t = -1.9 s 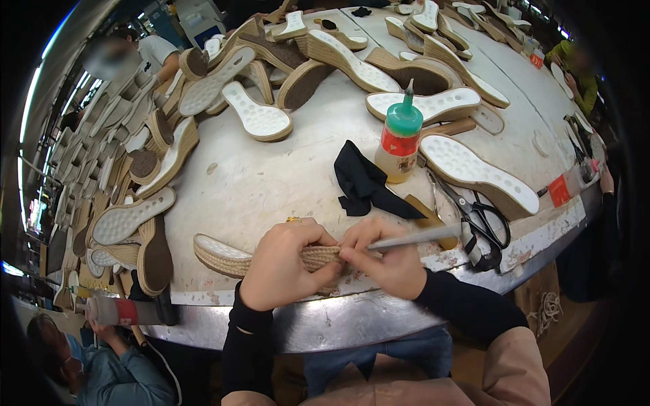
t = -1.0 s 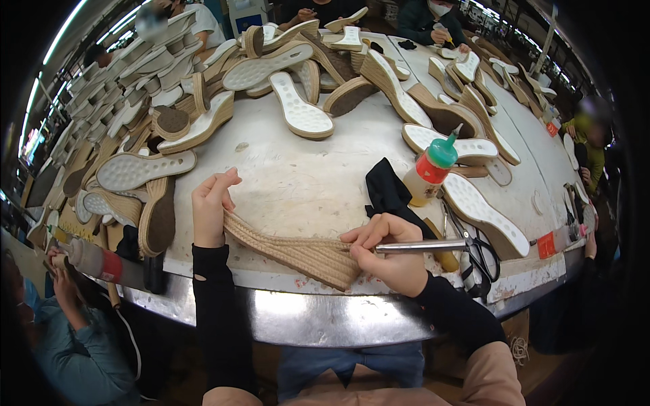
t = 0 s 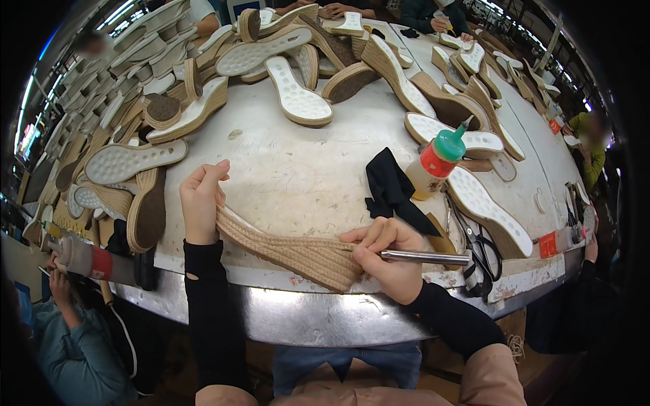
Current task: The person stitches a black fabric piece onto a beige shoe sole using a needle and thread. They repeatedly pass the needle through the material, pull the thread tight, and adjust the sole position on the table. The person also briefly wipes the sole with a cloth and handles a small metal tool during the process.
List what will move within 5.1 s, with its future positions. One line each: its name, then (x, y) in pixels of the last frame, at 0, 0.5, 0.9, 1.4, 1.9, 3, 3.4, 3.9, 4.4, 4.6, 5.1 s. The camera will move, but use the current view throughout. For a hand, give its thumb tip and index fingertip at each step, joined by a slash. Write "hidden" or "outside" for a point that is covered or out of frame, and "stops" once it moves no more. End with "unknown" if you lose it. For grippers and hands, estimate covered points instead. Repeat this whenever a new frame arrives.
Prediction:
pointed tool with silver metal handle: (418, 257) (416, 269) (414, 266) (419, 243) (413, 243) (397, 235) (395, 239) (393, 239) (406, 232) (392, 239) (385, 259)
left hand: (222, 161)/(222, 181) (223, 162)/(221, 181) (223, 162)/(222, 181) (224, 163)/(224, 182) (226, 164)/(225, 182) (232, 163)/(229, 181) (233, 164)/(231, 181) (234, 163)/(232, 180) (237, 159)/(240, 172) (240, 159)/(244, 173) (245, 160)/(250, 172)
right hand: (353, 251)/(374, 255) (350, 255)/(371, 262) (347, 257)/(369, 262) (350, 243)/(370, 244) (348, 244)/(368, 243) (328, 242)/(345, 242) (326, 242)/(345, 245) (324, 242)/(344, 244) (335, 237)/(349, 238) (320, 240)/(335, 240) (317, 247)/(333, 253)

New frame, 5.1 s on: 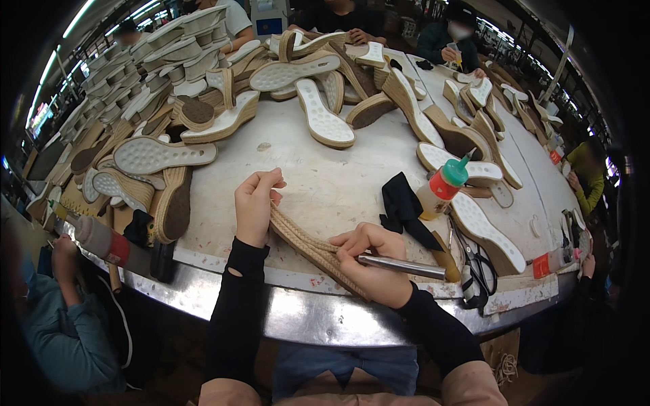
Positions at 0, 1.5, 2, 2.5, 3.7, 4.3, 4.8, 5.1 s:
pointed tool with silver metal handle: (397, 265) (393, 261) (390, 263) (391, 243) (386, 223) (385, 238) (384, 233) (386, 241)
left hand: (277, 170)/(280, 182) (297, 176)/(299, 183) (304, 198)/(294, 178) (317, 256)/(305, 189) (306, 252)/(301, 222) (303, 248)/(303, 223) stops
right hand: (338, 252)/(352, 258) (332, 250)/(346, 255) (332, 249)/(344, 254) (332, 244)/(342, 246) (327, 238)/(340, 235) (324, 240)/(335, 239) stops

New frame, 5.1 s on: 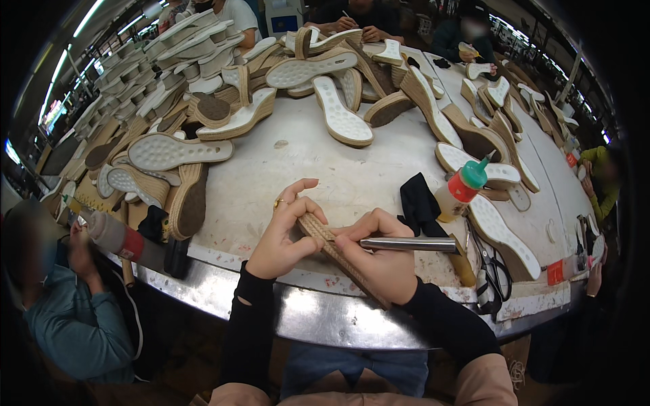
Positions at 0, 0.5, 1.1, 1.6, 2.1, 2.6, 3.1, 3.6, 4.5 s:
beige woven wedge shoe sole: (336, 255) (333, 251) (330, 245) (342, 256) (343, 260) (346, 259) (347, 260) (349, 261) (355, 262)
pointed tool with silver metal handle: (403, 244) (400, 257) (397, 277) (418, 236) (409, 244) (417, 220) (416, 246) (422, 233) (435, 223)
right hand: (337, 240)/(352, 241) (339, 243)/(352, 248) (339, 253)/(352, 257) (351, 239)/(368, 241) (345, 245)/(357, 246) (353, 226)/(370, 229) (359, 249)/(373, 249) (366, 238)/(378, 240) (390, 223)/(400, 223)

